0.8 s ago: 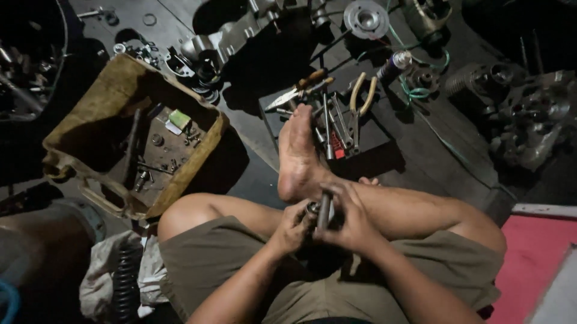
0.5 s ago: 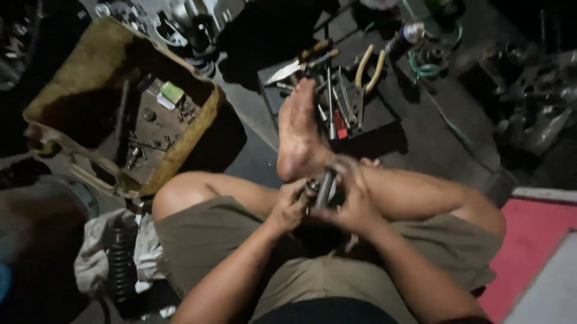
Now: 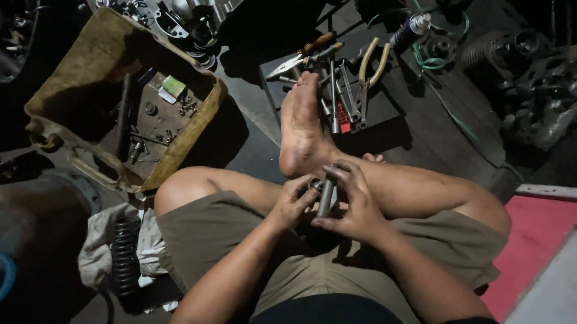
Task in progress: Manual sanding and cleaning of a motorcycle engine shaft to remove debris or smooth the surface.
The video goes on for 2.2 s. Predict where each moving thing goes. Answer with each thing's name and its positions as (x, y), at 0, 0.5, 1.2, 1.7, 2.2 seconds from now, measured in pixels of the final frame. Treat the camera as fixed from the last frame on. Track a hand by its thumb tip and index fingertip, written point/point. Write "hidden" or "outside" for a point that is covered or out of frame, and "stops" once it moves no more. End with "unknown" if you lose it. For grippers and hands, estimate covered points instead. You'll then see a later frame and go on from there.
dark metal engine part with ring end: (315, 187) (319, 188) (319, 196) stops
left hand: (318, 186)/(322, 194) (327, 198)/(323, 182) (322, 206)/(322, 181) (319, 208)/(321, 183) (323, 211)/(324, 190)
right hand: (309, 221)/(325, 165) (315, 224)/(331, 166) (319, 222)/(325, 169) (320, 220)/(324, 167) (324, 218)/(325, 173)

